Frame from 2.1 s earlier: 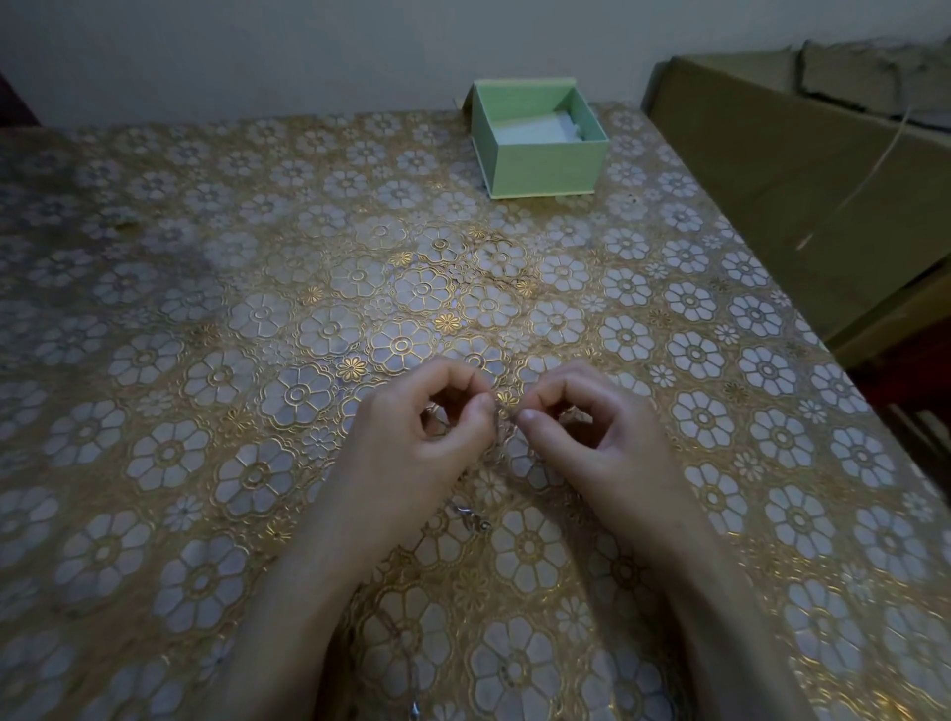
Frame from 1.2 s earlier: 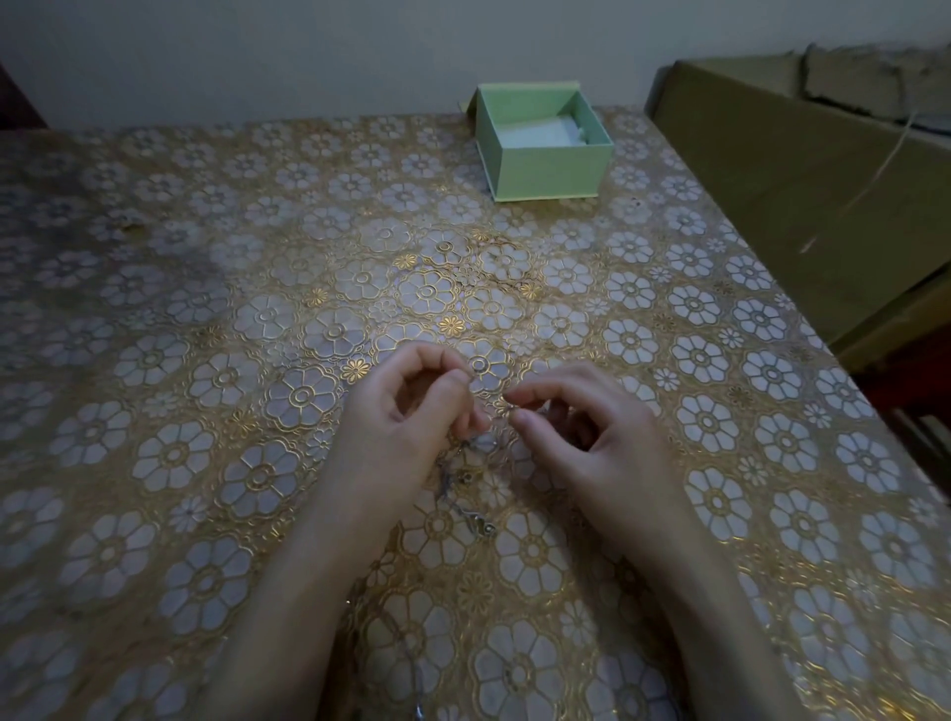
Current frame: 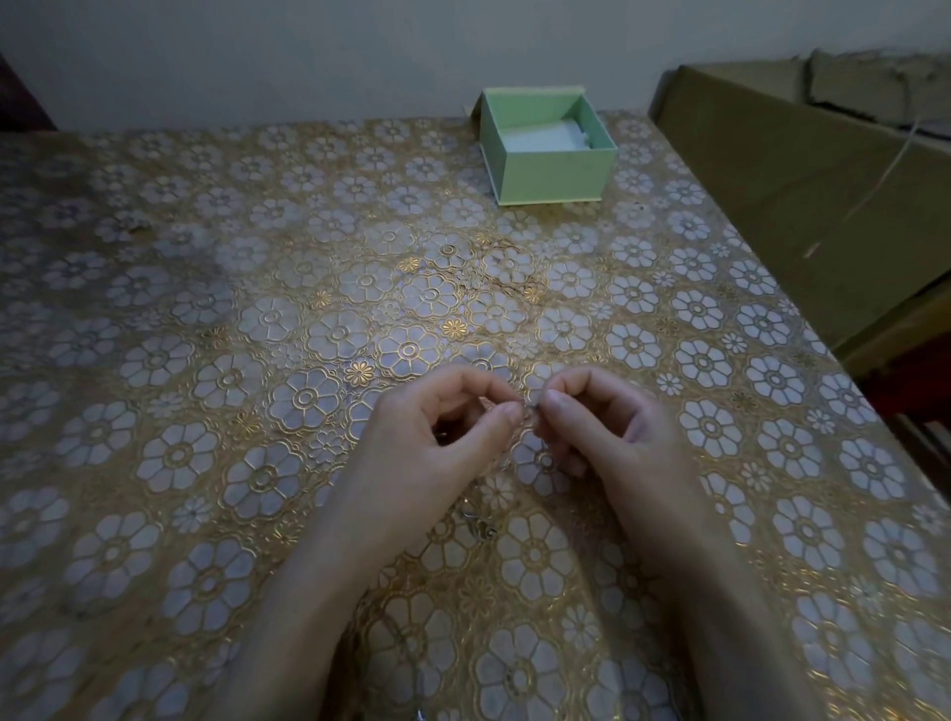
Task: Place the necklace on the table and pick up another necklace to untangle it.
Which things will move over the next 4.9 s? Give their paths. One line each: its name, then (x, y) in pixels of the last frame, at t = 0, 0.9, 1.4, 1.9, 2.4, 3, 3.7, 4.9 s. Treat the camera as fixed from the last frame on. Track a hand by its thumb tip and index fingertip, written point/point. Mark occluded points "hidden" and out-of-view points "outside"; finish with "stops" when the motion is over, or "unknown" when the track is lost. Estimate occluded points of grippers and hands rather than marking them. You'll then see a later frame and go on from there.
left hand: (531, 409)/(526, 417) (512, 410)/(509, 417) (508, 395)/(531, 404) (516, 422)/(524, 417) (520, 428)/(523, 420) (508, 427)/(507, 431) (496, 399)/(500, 412) (503, 398)/(505, 413)
right hand: (541, 397)/(538, 420) (511, 411)/(512, 419) (513, 402)/(513, 417) (521, 423)/(527, 438) (522, 426)/(527, 439) (522, 427)/(530, 438) (517, 407)/(504, 415) (505, 402)/(496, 412)

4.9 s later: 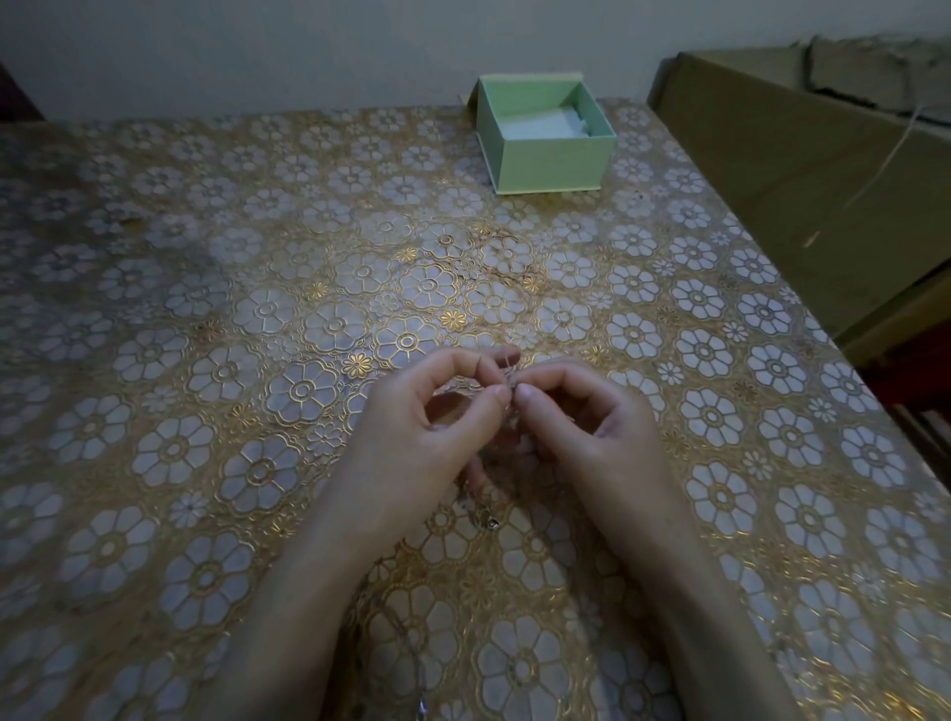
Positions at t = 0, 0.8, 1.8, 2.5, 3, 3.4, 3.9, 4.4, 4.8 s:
silver necklace with pendant: (478, 498) (480, 498) (476, 471) (475, 471) (502, 461) (523, 457) (496, 390) (503, 409) (505, 412)
left hand: (503, 388)/(505, 404) (509, 395)/(514, 398) (493, 375)/(498, 376) (455, 349)/(468, 355) (455, 357)/(465, 361) (456, 354)/(464, 364) (482, 383)/(488, 389) (501, 405)/(502, 407) (502, 410)/(508, 409)
right hand: (505, 392)/(497, 403) (519, 399)/(519, 422) (500, 396)/(503, 373) (461, 415)/(476, 398) (544, 371)/(531, 362) (537, 368)/(524, 375) (502, 394)/(491, 389) (503, 408)/(508, 416) (501, 417)/(508, 422)

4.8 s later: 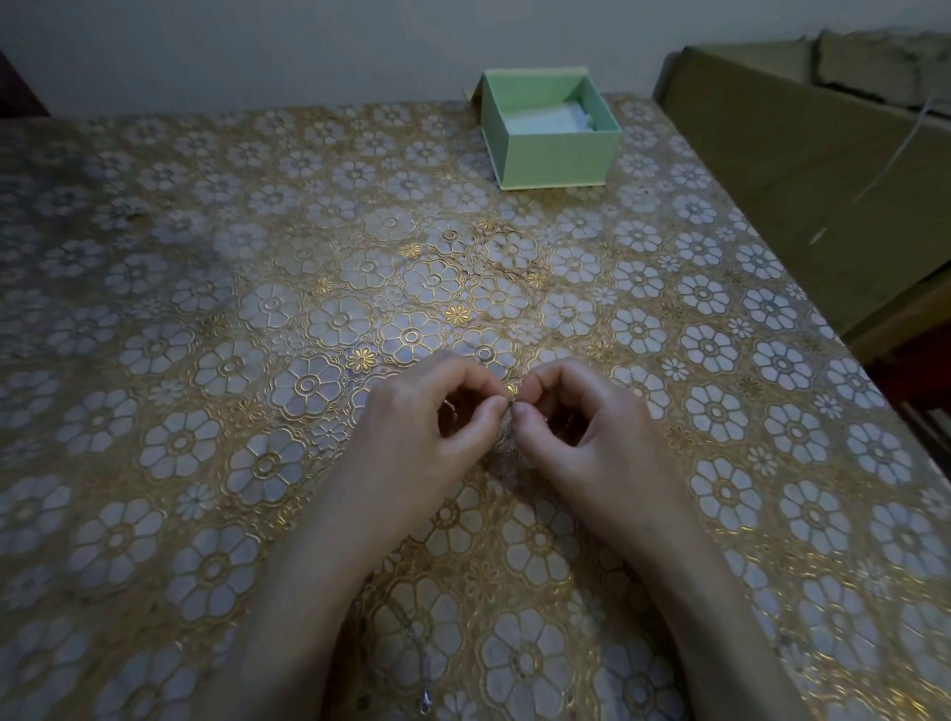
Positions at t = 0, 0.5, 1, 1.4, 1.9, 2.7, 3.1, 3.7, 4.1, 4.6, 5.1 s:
silver necklace with pendant: (510, 406) (507, 409) (501, 406) (506, 414) (508, 405) (510, 414) (504, 422) (517, 427) (546, 447) (541, 443) (537, 449)
left hand: (506, 404)/(513, 402) (496, 392)/(495, 397) (496, 391)/(501, 398) (505, 397)/(509, 404) (507, 395)/(511, 400) (501, 402)/(498, 411) (502, 389)/(497, 399) (479, 368)/(488, 378) (516, 399)/(502, 404) (472, 375)/(471, 384) (471, 364)/(464, 365)
right hand: (506, 411)/(513, 415) (515, 406)/(519, 412) (500, 408)/(504, 413) (506, 409)/(511, 416) (509, 405)/(511, 413) (519, 412)/(525, 423) (503, 415)/(517, 432) (519, 407)/(523, 420) (563, 376)/(567, 390) (551, 381)/(560, 389) (533, 393)/(541, 399)

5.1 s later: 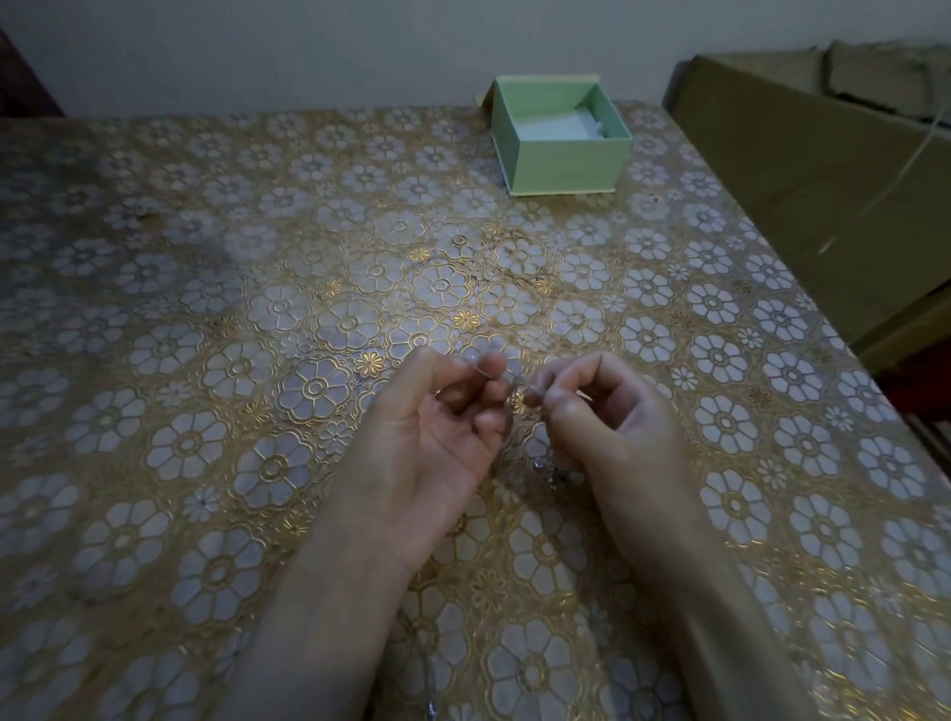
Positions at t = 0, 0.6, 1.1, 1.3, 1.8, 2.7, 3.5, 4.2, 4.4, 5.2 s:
silver necklace with pendant: (547, 458) (552, 456) (557, 454) (558, 457) (561, 453) (553, 468) (543, 450) (511, 455) (512, 456) (515, 463)
left hand: (481, 371)/(475, 371) (494, 370)/(467, 349) (501, 363)/(505, 309) (462, 340)/(469, 310) (397, 329)/(408, 295) (561, 408)/(562, 401) (525, 394)/(517, 397) (523, 389)/(519, 386) (543, 393)/(522, 393) (534, 413)/(545, 417)
right hand: (543, 401)/(552, 407) (582, 379)/(597, 381) (599, 369)/(616, 380) (612, 358)/(618, 364) (659, 340)/(676, 348) (591, 365)/(587, 373) (588, 374)/(576, 371) (637, 355)/(638, 321) (628, 351)/(633, 314) (607, 349)/(614, 306)

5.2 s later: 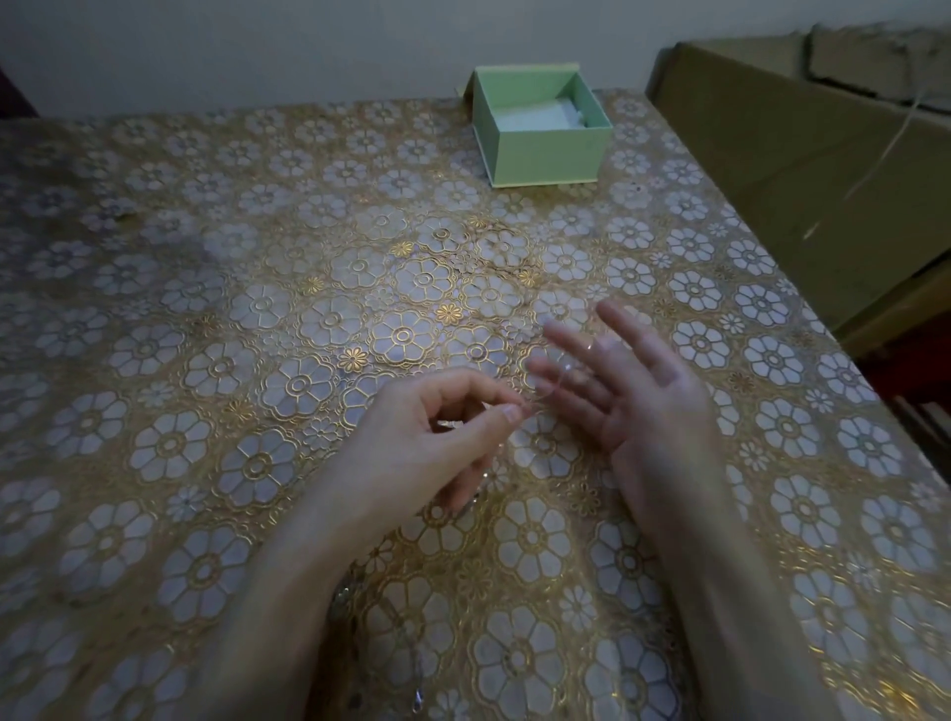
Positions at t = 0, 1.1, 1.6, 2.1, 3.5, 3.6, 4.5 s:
silver necklace with pendant: (498, 453) (478, 474) (483, 398) (500, 381) (549, 394) (556, 393) (561, 393)
left hand: (515, 404)/(526, 408) (497, 375)/(501, 385) (416, 325)/(427, 340) (378, 317)/(375, 303) (473, 389)/(477, 365) (459, 389)/(469, 361) (539, 425)/(551, 375)
right hand: (586, 338)/(593, 295) (516, 369)/(516, 392) (613, 340)/(619, 353) (626, 334)/(625, 347) (631, 328)/(604, 385) (605, 340)/(595, 375) (664, 317)/(636, 336)

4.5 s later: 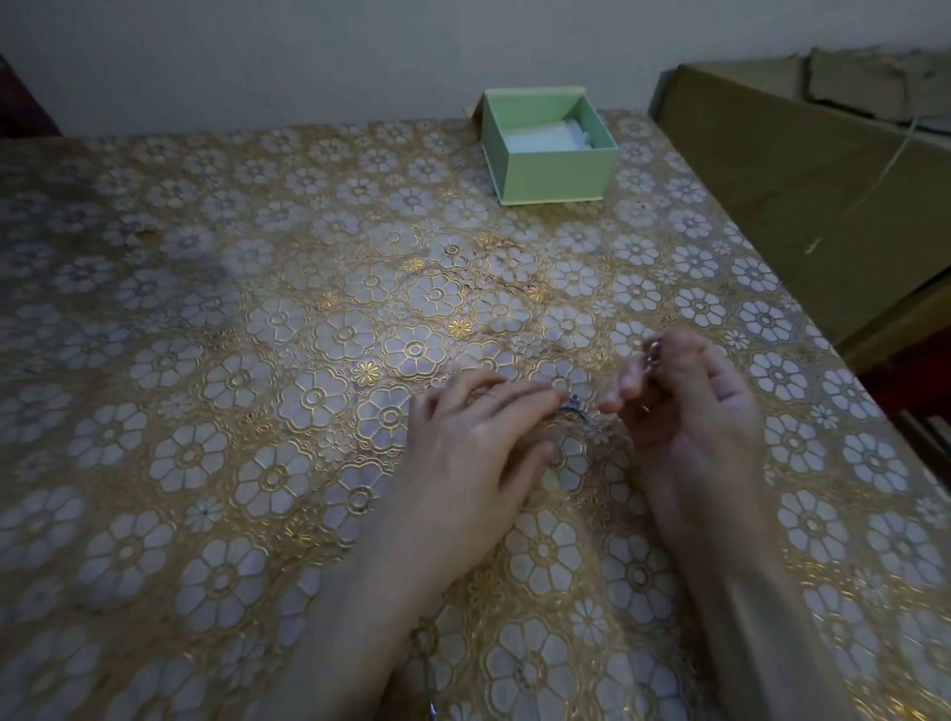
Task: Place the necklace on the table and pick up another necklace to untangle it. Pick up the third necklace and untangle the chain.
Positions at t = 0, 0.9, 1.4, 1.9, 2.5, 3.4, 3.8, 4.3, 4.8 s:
silver necklace with pendant: (572, 407) (481, 409) (617, 525) stops
thin chain necklace: (651, 360) (566, 424) (719, 384) (767, 377) hidden hidden hidden hidden hidden
left hand: (551, 439)/(561, 390) (413, 362)/(430, 310) (649, 453)/(647, 364) (609, 472)/(630, 500) unknown
right hand: (674, 336)/(646, 353) (520, 410)/(508, 400) (777, 140)/(683, 231) unknown

